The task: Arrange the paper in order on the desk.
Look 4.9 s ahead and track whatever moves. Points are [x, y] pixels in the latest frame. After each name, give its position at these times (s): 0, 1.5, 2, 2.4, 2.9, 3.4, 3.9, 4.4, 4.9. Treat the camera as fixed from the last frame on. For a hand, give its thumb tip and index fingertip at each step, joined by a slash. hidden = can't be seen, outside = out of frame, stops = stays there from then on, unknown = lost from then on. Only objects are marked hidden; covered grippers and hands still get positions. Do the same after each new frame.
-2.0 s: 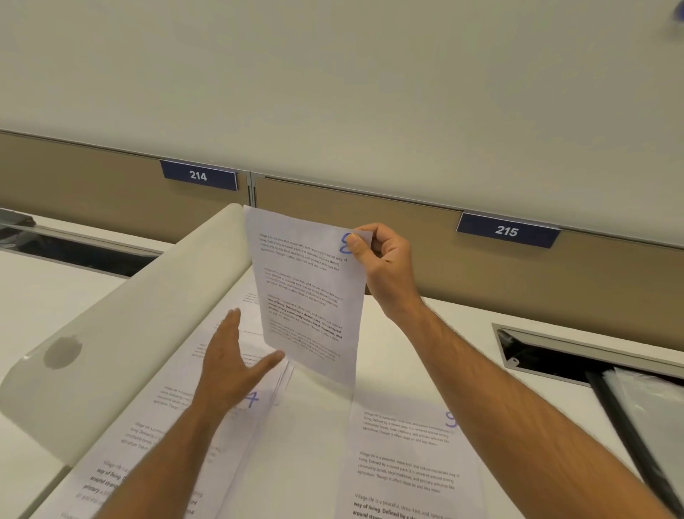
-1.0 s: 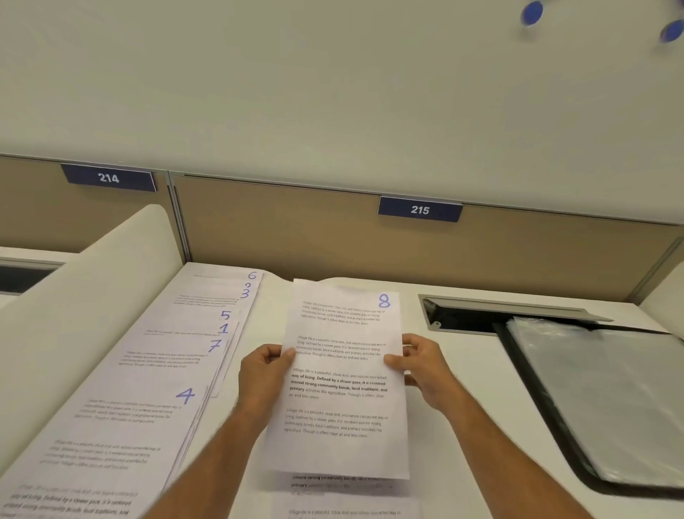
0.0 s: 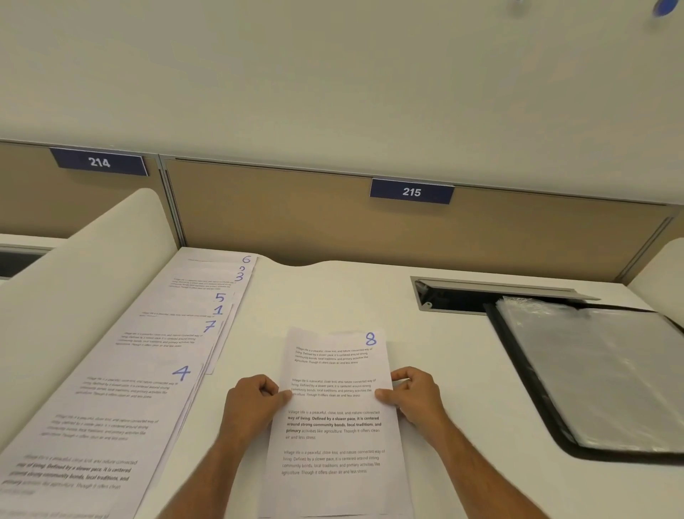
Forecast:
printed sheet numbered 8: [338, 417] [354, 387] [354, 387] [354, 387] [354, 387] [354, 387] [354, 387] [354, 387] hidden
printed sheet numbered 7: [152, 347] [152, 347] [152, 347] [154, 340] [152, 331] [165, 321] [215, 259] [274, 302] [321, 362]
left hand: [289, 394]/[277, 400] [178, 362]/[146, 335] [182, 366]/[147, 340] [181, 368]/[147, 342] [177, 366]/[138, 336] [174, 370]/[140, 336] [182, 371]/[142, 341] [208, 315]/[216, 307] [280, 342]/[279, 353]
right hand: [375, 399]/[389, 386] [210, 333]/[232, 306] [190, 343]/[217, 311] [169, 352]/[189, 332] [182, 327]/[186, 325] [207, 274]/[210, 274] [264, 227]/[265, 219] [328, 260]/[328, 252] [366, 335]/[365, 330]

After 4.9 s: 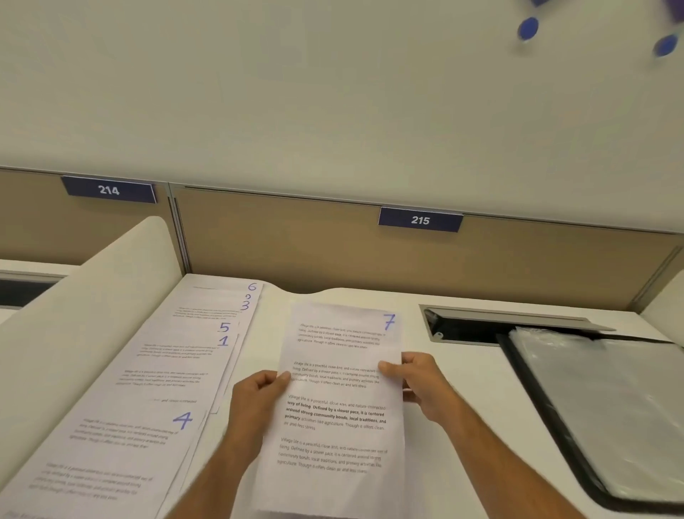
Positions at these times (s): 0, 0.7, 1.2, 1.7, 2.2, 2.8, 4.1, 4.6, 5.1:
printed sheet numbered 7: [336, 405] [344, 445] [345, 450] [342, 456] [344, 436] stops
printed sheet numbered 6: [220, 285] [220, 285] [220, 285] [220, 285] [220, 285] [220, 285] [227, 283] [224, 277] [234, 253]
left hand: [291, 380]/[290, 392] [298, 415]/[288, 432] [303, 421]/[289, 435] [302, 427]/[284, 420] [273, 375]/[261, 376] [243, 302]/[228, 284] [240, 310]/[234, 292] [240, 310]/[231, 289] [239, 311]/[227, 288]
right hand: [380, 372]/[379, 366] [390, 427]/[395, 418] [388, 430]/[397, 421] [391, 436]/[407, 403] [358, 375]/[369, 371] [272, 293]/[275, 287] [254, 286]/[265, 288] [255, 264]/[258, 266] [264, 205]/[267, 209]

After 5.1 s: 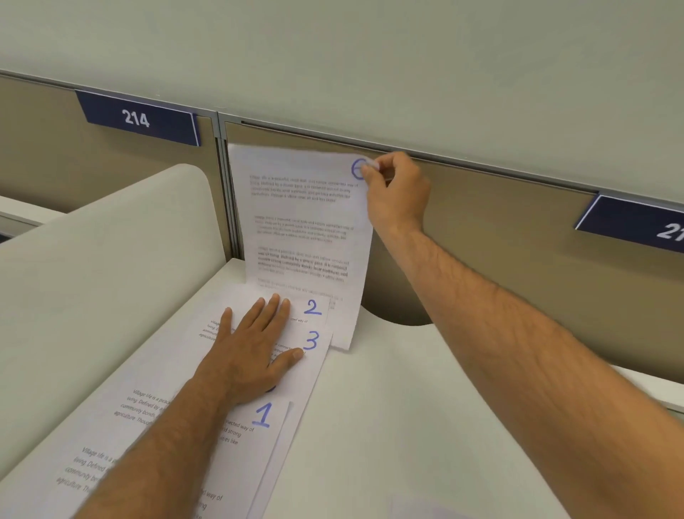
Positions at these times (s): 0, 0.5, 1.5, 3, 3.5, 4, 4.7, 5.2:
printed sheet numbered 6: [305, 244] [348, 187] outside outside outside outside stops
printed sheet numbered 5: [190, 414] [190, 414] [190, 414] [190, 414] [190, 414] [190, 414] [202, 371] [182, 357]
left hand: [297, 348]/[285, 297] [318, 322]/[280, 269] [472, 502]/[474, 508] outside outside outside/[214, 443] [256, 503]/[231, 392] [247, 512]/[217, 396]
right hand: [367, 165]/[372, 172] [435, 113]/[445, 117] outside outside outside [375, 475]/[382, 461] [259, 379]/[278, 364] [272, 319]/[274, 327]

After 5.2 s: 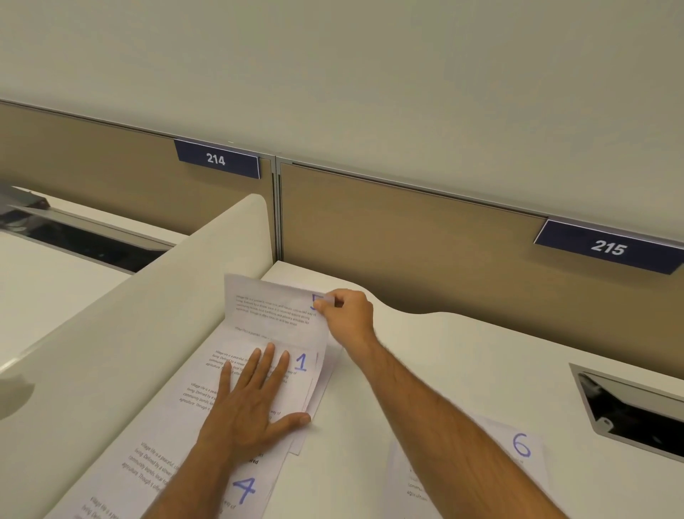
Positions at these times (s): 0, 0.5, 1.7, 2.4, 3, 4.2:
printed sheet numbered 5: [274, 317] [309, 267] [549, 491] outside outside outside
printed sheet numbered 4: [134, 492] [134, 492] [134, 492] [134, 492] [134, 492] outside
left hand: [306, 413]/[282, 349] [303, 415]/[273, 351] [431, 402]/[431, 411] [410, 476]/[405, 496] [398, 497]/[394, 498] outside/[161, 444]
right hand: [317, 301]/[319, 307] [369, 220]/[370, 227] [577, 484]/[571, 444] outside outside outside/[263, 456]

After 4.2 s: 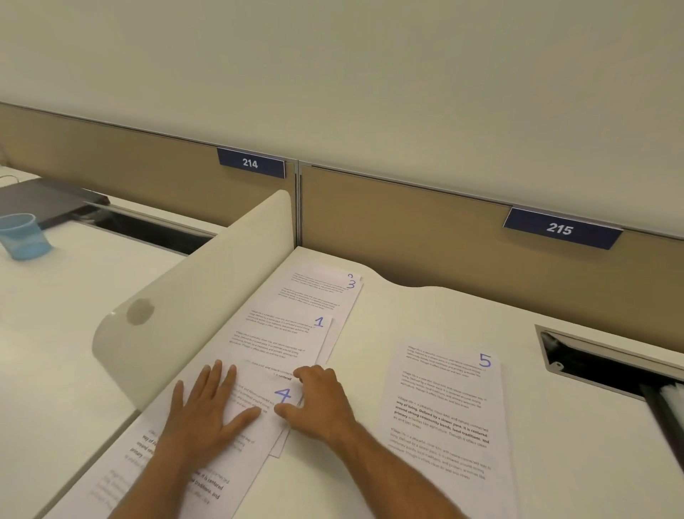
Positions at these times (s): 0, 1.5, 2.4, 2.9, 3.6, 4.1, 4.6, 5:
printed sheet numbered 4: [208, 471] [357, 385] [449, 403] [448, 405] [448, 403] [431, 349] stops
left hand: [253, 408]/[225, 360] [326, 327]/[328, 336] [409, 369]/[396, 378] [406, 371]/[390, 365] [402, 375]/[391, 367] [345, 333]/[326, 317] [331, 340]/[315, 312] [330, 336]/[314, 303]
right hand: [278, 404]/[295, 371] [414, 349]/[414, 341] [482, 412]/[497, 397] [480, 408]/[507, 390] [480, 408]/[506, 395] [407, 325]/[417, 313] [339, 298]/[365, 275] [332, 294]/[340, 295]

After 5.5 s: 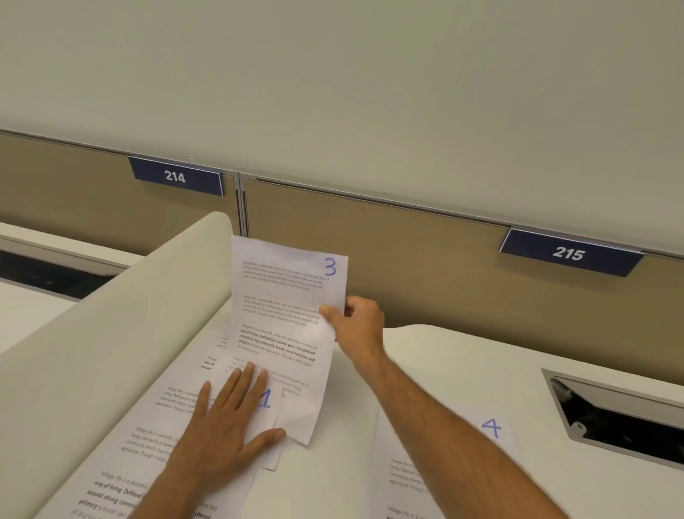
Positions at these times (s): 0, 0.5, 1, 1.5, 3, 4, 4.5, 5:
printed sheet numbered 3: [280, 334] [397, 335] [462, 471] [461, 506] [449, 471] stops
printed sheet numbered 2: [297, 325] [297, 325] [297, 325] [297, 325] [297, 325] [297, 325] [254, 352] [294, 314]
left hand: [279, 429]/[262, 368] [299, 384]/[296, 361] [395, 444]/[390, 467] [404, 483]/[378, 497] [367, 456]/[348, 436] [280, 421]/[260, 380] [279, 418]/[259, 372] [282, 422]/[262, 363]
right hand: [327, 307]/[330, 310] [454, 317]/[452, 313] [514, 445]/[507, 440] [519, 518]/[521, 503] [516, 483]/[531, 484] [293, 360]/[325, 311] [286, 357]/[306, 334] [337, 311]/[342, 296]

